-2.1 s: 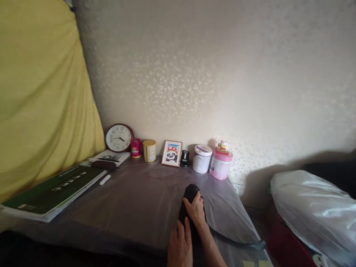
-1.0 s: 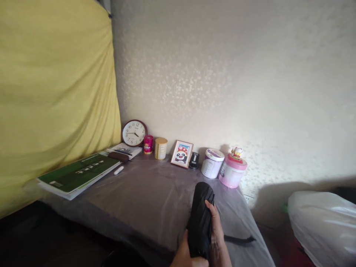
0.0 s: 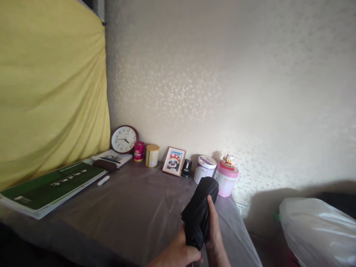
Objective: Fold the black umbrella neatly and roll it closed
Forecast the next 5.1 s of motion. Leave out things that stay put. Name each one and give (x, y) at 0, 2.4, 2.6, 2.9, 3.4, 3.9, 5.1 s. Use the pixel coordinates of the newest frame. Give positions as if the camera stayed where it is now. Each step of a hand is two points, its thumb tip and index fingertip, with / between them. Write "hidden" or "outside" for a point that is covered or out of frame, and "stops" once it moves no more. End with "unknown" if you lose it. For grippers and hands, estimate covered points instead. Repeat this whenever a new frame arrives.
black folding umbrella: (200, 211) (200, 229) (200, 225) (199, 228) (197, 226) (189, 230) (187, 235)
left hand: (197, 256)/(199, 230) outside/(197, 226) outside/(188, 223) outside/(190, 219) outside/(186, 215) outside/(185, 225) outside/(187, 242)
right hand: (207, 198)/(200, 196) (206, 211)/(196, 217) (201, 212)/(198, 210) (203, 212)/(193, 217) (198, 214)/(192, 215) (193, 226)/(198, 218) (189, 232)/(190, 233)

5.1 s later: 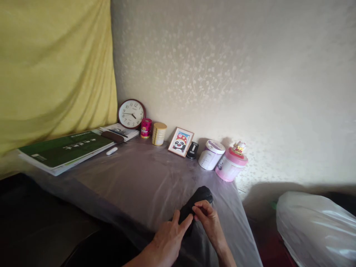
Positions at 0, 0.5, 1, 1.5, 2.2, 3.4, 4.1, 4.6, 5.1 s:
black folding umbrella: (191, 210) (189, 210) (188, 211) (189, 211) (182, 205) (201, 220) (189, 215) (193, 215) (192, 217)
left hand: (174, 240)/(190, 215) (172, 244)/(183, 209) (164, 246)/(184, 209) (168, 239)/(181, 207) (153, 226)/(168, 195) (160, 253)/(172, 223) (170, 238)/(172, 209) (162, 235)/(172, 204) (160, 242)/(176, 209)
right hand: (193, 208)/(194, 209) (199, 199)/(197, 194) (189, 205)/(186, 204) (213, 222)/(210, 220) (212, 226)/(208, 223) unknown

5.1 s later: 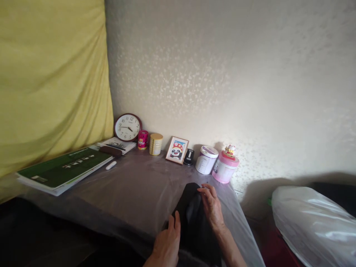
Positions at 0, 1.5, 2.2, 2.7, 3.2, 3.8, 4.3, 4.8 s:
left hand: (166, 247)/(178, 214) (173, 239)/(185, 214) (173, 253)/(183, 214) (172, 254)/(182, 213) (173, 255)/(182, 213) (175, 246)/(176, 213) (186, 241)/(187, 223) (178, 239)/(184, 221)
right hand: (204, 194)/(198, 191) (187, 196)/(181, 195) (211, 193)/(208, 193) (217, 213)/(216, 216) (199, 194)/(196, 195) (185, 193)/(184, 194) (179, 203)/(175, 203) (184, 201)/(179, 200)

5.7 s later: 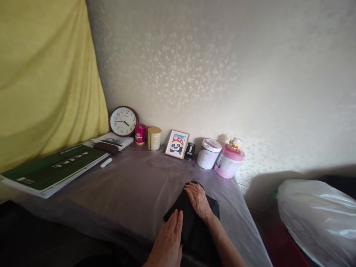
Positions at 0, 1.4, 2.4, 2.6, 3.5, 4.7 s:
left hand: (176, 250)/(181, 214) (174, 248)/(180, 213) (179, 239)/(178, 218) (179, 246)/(185, 213) (176, 247)/(181, 214) (172, 241)/(175, 206)
right hand: (188, 191)/(183, 189) (211, 193)/(212, 204) (182, 196)/(179, 193) (181, 202)/(176, 201) (189, 195)/(184, 192) unknown

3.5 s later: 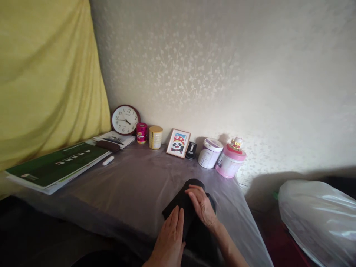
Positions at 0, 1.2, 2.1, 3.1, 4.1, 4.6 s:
left hand: (177, 245)/(182, 212) (173, 239)/(176, 204) (173, 246)/(177, 209) (177, 241)/(182, 211) (174, 249)/(180, 210) (173, 239)/(177, 204)

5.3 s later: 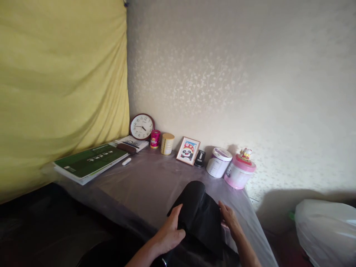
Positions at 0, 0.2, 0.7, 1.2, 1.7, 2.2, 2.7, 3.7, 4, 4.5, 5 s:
left hand: (181, 234)/(183, 204) (181, 238)/(183, 205) (180, 244)/(185, 210) (179, 246)/(185, 212) (181, 244)/(185, 212) (184, 244)/(190, 212) (182, 247)/(188, 212) (178, 237)/(182, 203) (178, 239)/(182, 204) (178, 240)/(183, 205) (177, 243)/(183, 208)
right hand: (219, 201)/(217, 209) (218, 200)/(217, 209) (221, 207)/(219, 218) (207, 188)/(204, 191) (196, 189)/(197, 189) (189, 202)/(185, 202) (194, 190)/(189, 189) (217, 198)/(214, 206) (215, 201)/(215, 208) (215, 205)/(216, 217) (207, 191)/(204, 196)

